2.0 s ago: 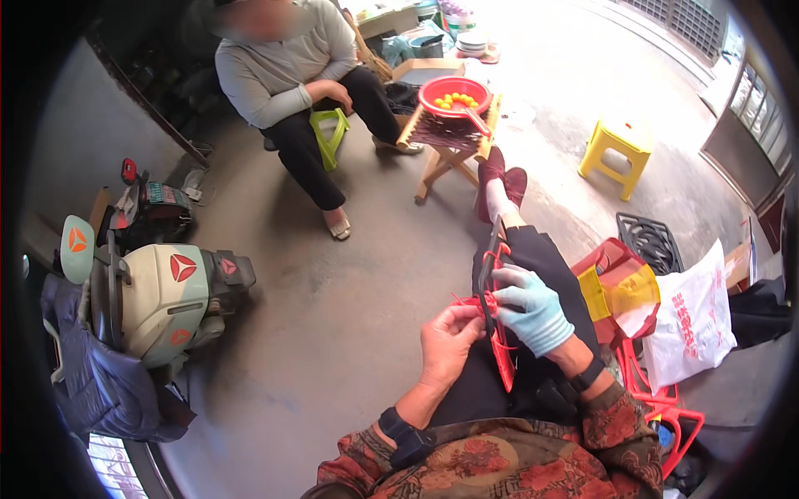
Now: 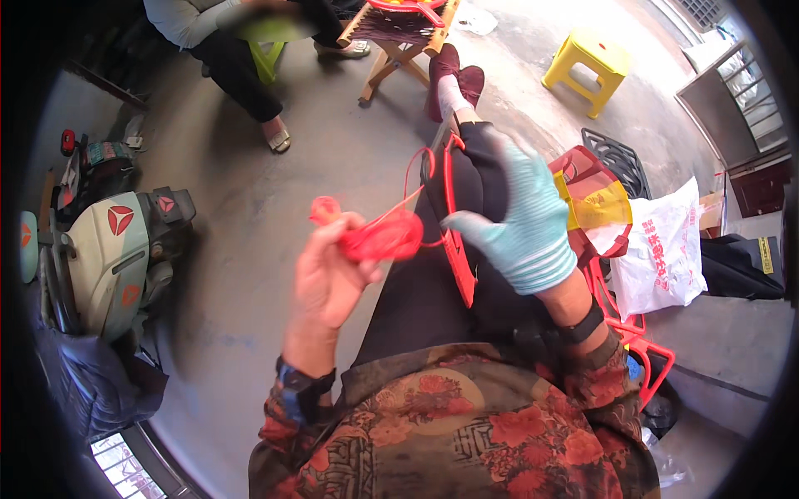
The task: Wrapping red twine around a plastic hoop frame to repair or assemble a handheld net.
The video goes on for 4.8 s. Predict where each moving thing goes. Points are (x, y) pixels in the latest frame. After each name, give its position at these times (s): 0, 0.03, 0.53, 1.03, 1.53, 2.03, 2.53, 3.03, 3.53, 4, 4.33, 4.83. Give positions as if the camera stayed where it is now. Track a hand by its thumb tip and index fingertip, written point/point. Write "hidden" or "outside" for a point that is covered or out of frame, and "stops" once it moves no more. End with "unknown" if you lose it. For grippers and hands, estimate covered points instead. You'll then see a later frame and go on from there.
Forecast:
red twine bundle: (368, 236) (355, 255) (387, 264) (352, 207) (366, 205) (335, 195) (491, 183) (494, 239) (458, 250) (447, 204) (393, 217) (307, 278)
left hand: (348, 220)/(363, 232) (327, 229)/(341, 250) (401, 248)/(391, 247) (354, 223)/(353, 194) (368, 215)/(363, 200) (343, 206)/(330, 195) (403, 207)/(402, 198) (341, 279)/(377, 295) (339, 362)/(352, 371) (420, 219)/(425, 194) (367, 204)/(384, 201) (307, 244)/(318, 257)
right hand: (459, 204)/(479, 145) (451, 212)/(476, 133) (469, 369)/(471, 352) (536, 209)/(517, 167) (459, 244)/(460, 235) (465, 174)/(463, 176) (515, 173)/(505, 167) (470, 264)/(484, 236) (438, 264)/(463, 237) (449, 201)/(447, 196) (476, 199)/(477, 182) (489, 375)/(479, 361)

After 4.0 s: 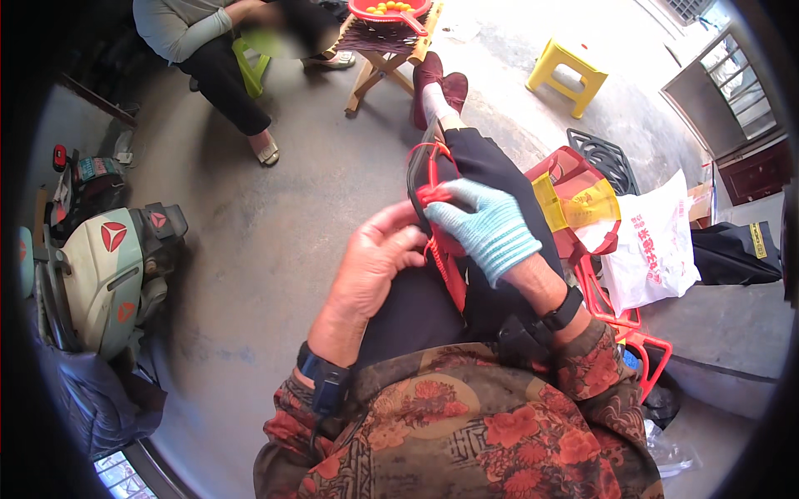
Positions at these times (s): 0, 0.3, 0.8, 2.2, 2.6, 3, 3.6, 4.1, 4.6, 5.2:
red twine bundle: (437, 210) (384, 225) (302, 288) (422, 224) (431, 227) (428, 223) (429, 225) (427, 224) (428, 222) (519, 199)
red and black hoop frame: (438, 221) (434, 220) (434, 220) (427, 208) (435, 215) stops
left hand: (411, 225)/(416, 200) (359, 213)/(375, 209) (302, 254)/(312, 267) (419, 249)/(416, 234) (238, 224)/(241, 203) (171, 272)/(180, 257) (335, 269)/(350, 259) (249, 165)/(263, 151) (388, 276)/(398, 266) (183, 303)/(190, 220)
right hand: (439, 206)/(437, 202) (466, 203)/(466, 187) (487, 374)/(477, 361) (424, 233)/(419, 216) (444, 198)/(440, 206) (438, 189)/(434, 197) (437, 191)/(431, 199) (435, 191)/(432, 199) (436, 188)/(431, 194) (512, 178)/(506, 151)

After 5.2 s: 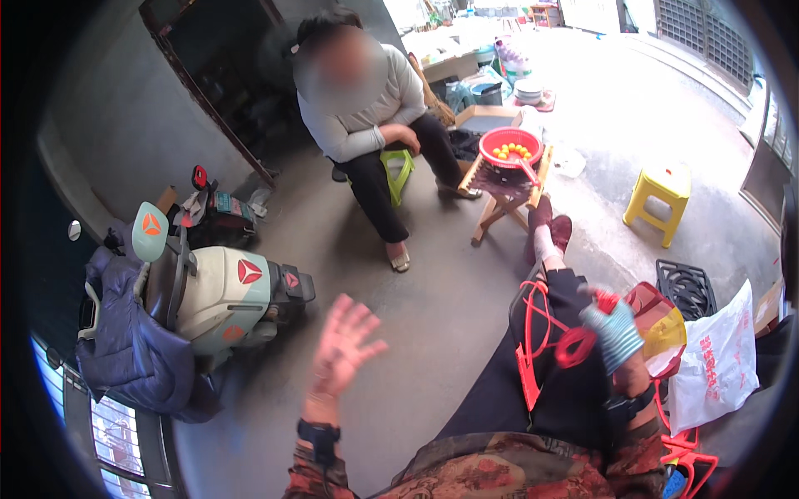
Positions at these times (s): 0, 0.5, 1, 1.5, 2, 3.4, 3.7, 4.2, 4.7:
red twine bundle: (587, 328) (574, 312) (559, 390) (523, 386) (516, 382) (630, 320) (548, 321) (523, 337) (490, 342)
left hand: (338, 348)/(349, 298) (416, 366)/(469, 372) (426, 358)/(457, 371) (439, 411)/(446, 416) (500, 349)/(502, 340) (465, 382)/(484, 373) (510, 345)/(516, 328) (515, 352)/(519, 343) (477, 338)/(488, 331)
right hand: (582, 312)/(583, 291) (589, 295)/(577, 292) (536, 389)/(543, 372) (510, 377)/(529, 361) (506, 394)/(529, 362) (650, 303)/(642, 300) (534, 324)/(544, 309) (524, 322)/(524, 289) (533, 361)/(538, 346)

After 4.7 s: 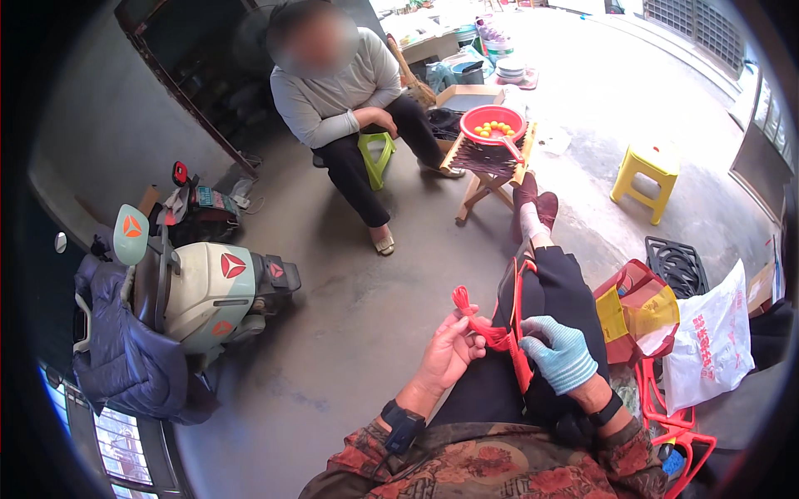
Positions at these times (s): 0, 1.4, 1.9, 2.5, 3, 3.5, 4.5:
red twine bundle: (478, 322) (399, 359) (486, 347) (455, 304) (576, 316) (551, 349) (511, 310)
left hand: (465, 318)/(476, 310) (405, 343)/(410, 329) (516, 345)/(505, 324) (461, 315)/(460, 303) (467, 328)/(485, 338) (403, 377)/(426, 388) (492, 318)/(499, 304)
right hand: (523, 341)/(528, 324) (529, 366)/(524, 366) (545, 394)/(536, 397) (537, 299)/(539, 285) (604, 305)/(586, 297) (549, 340)/(548, 341) (511, 305)/(515, 295)

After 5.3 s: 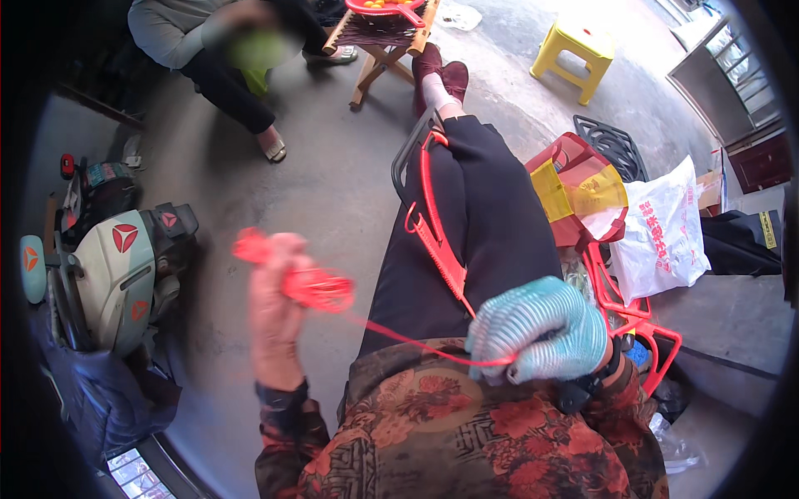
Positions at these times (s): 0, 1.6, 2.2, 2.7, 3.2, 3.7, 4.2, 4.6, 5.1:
red twine bundle: (295, 274) (493, 242) (495, 207) (386, 207) (259, 283) (386, 250) (415, 194) (517, 394) (426, 236)
red and black hoop frame: (428, 210) (428, 210) (428, 210) (428, 210) (428, 210) (428, 210) (421, 205) (423, 197) (421, 194)
left hand: (284, 245)/(294, 243) (309, 282)/(356, 277) (266, 306)/(297, 265) (361, 191)/(381, 194) (227, 246)/(236, 263) (407, 232)/(395, 221) (394, 210)/(398, 201) (325, 232)/(383, 246) (338, 326)/(351, 337)
right hand: (502, 379)/(487, 361) (470, 262)/(486, 235) (482, 188)/(486, 179) (440, 170)/(439, 160) (475, 350)/(466, 336) (537, 321)/(531, 315) (415, 189)/(413, 185) (528, 391)/(506, 373) (417, 247)/(435, 226)

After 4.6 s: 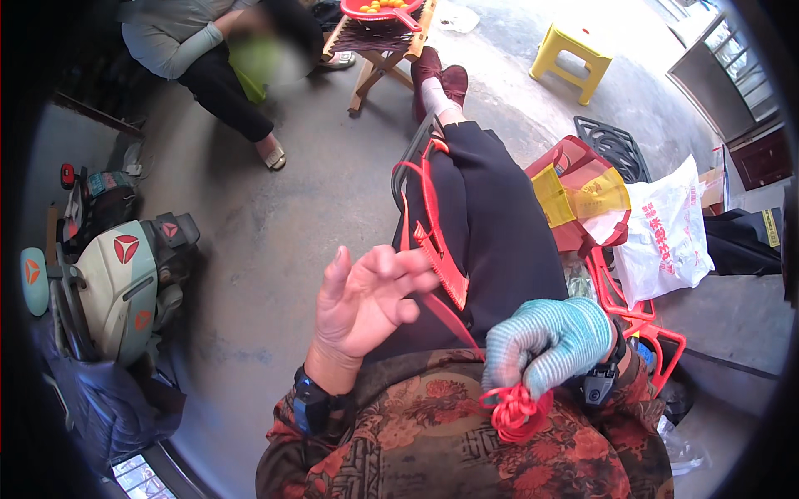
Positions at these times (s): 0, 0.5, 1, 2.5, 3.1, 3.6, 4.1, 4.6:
red twine bundle: (518, 409) (432, 247) (435, 206) (348, 205) (468, 392) (429, 245) (448, 246) (428, 213)
red and black hoop frame: (428, 212) (426, 206) (439, 218) (445, 200) (445, 200) (429, 203) (427, 207) (428, 215)
left hand: (329, 247)/(388, 262) (344, 337)/(356, 348) (427, 232)/(431, 210) (350, 214)/(346, 195) (311, 251)/(361, 278) (329, 315)/(355, 307) (315, 386)/(330, 392) (410, 220)/(418, 200)
right hand: (529, 407)/(508, 388) (422, 259)/(440, 238) (425, 206)/(432, 191) (458, 193)/(453, 166) (459, 381)/(448, 374) (417, 260)/(437, 240) (430, 248)/(453, 222) (427, 192)/(423, 184)

